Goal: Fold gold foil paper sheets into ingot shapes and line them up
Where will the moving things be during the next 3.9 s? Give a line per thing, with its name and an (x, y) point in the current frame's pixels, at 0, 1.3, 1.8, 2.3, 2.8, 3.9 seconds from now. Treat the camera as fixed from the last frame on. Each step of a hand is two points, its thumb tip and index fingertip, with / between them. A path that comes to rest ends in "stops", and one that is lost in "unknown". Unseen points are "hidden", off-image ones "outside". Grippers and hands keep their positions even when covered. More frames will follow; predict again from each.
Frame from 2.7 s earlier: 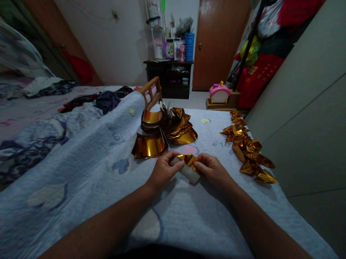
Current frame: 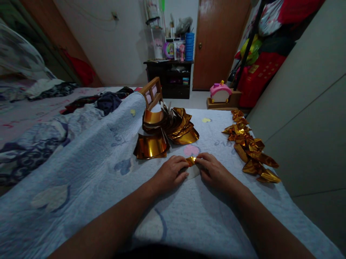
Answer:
left hand: (187, 174)/(191, 167) (182, 171)/(191, 167) (179, 173)/(190, 169) (182, 172)/(188, 171) (184, 172)/(187, 171) (183, 169)/(187, 170)
right hand: (203, 170)/(191, 163) (203, 171)/(191, 164) (200, 166)/(192, 164) (195, 171)/(191, 168) (188, 172)/(189, 171) (191, 169)/(191, 172)

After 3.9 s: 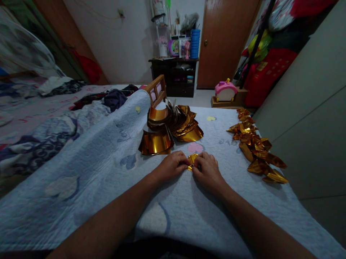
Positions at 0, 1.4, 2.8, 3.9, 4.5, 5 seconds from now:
left hand: (187, 166)/(191, 167) (190, 167)/(189, 166) (191, 168)/(191, 164) (191, 168)/(190, 167) (189, 159)/(192, 158) (190, 160)/(193, 159)
right hand: (195, 166)/(195, 169) (191, 166)/(193, 167) (207, 155)/(203, 156) (204, 163)/(204, 163) (202, 165)/(199, 163) (203, 164)/(200, 163)

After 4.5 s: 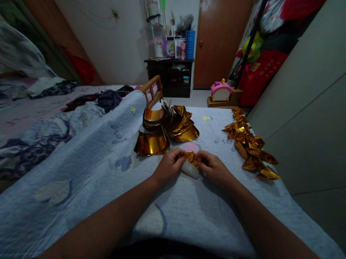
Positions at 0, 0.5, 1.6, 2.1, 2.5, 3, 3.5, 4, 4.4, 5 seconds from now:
left hand: (185, 158)/(188, 158) (186, 159)/(189, 159) (188, 174)/(190, 173) (188, 176)/(191, 172) (189, 172)/(192, 173) (192, 176)/(193, 177) (193, 170)/(194, 171) stops
right hand: (198, 164)/(195, 162) (199, 163)/(196, 162) (201, 174)/(194, 171) (199, 175)/(194, 173) (201, 173)/(195, 169) (197, 164)/(192, 165) (197, 166)/(195, 169) (198, 169)/(196, 169) (197, 170)/(197, 169) (198, 166)/(197, 169)

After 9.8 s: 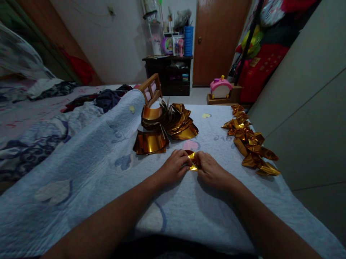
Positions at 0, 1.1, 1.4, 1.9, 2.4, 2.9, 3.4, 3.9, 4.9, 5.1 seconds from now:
left hand: (189, 167)/(192, 167) (179, 160)/(186, 157) (183, 160)/(188, 159) (186, 164)/(187, 167) (186, 165)/(188, 166) (187, 164)/(186, 166) (187, 165)/(189, 165) (187, 162)/(187, 165) (186, 160)/(185, 158) (186, 160)/(186, 159)
right hand: (201, 169)/(196, 166) (198, 164)/(197, 167) (201, 166)/(199, 167) (201, 169)/(195, 172) (199, 166)/(194, 168) (202, 164)/(197, 165) (200, 162)/(197, 165) (197, 161)/(197, 165) (199, 158)/(198, 158) (199, 158)/(197, 158)

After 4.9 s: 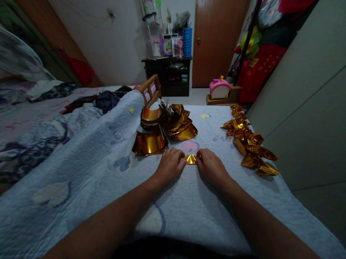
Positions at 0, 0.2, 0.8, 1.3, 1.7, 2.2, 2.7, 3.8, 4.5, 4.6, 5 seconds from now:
left hand: (185, 161)/(185, 159) (185, 161)/(185, 160) (189, 160)/(185, 165) (185, 158)/(182, 166) (185, 159)/(182, 165) (184, 160)/(185, 162) (183, 162)/(183, 161) (181, 161)/(184, 162) (187, 167)/(189, 161) stops
right hand: (198, 159)/(197, 159) (198, 159)/(196, 159) (197, 159)/(198, 164) (198, 160)/(196, 162) (199, 159)/(196, 158) (196, 160)/(196, 162) (188, 160)/(190, 161) (204, 162)/(200, 152) (194, 163)/(193, 163) stops

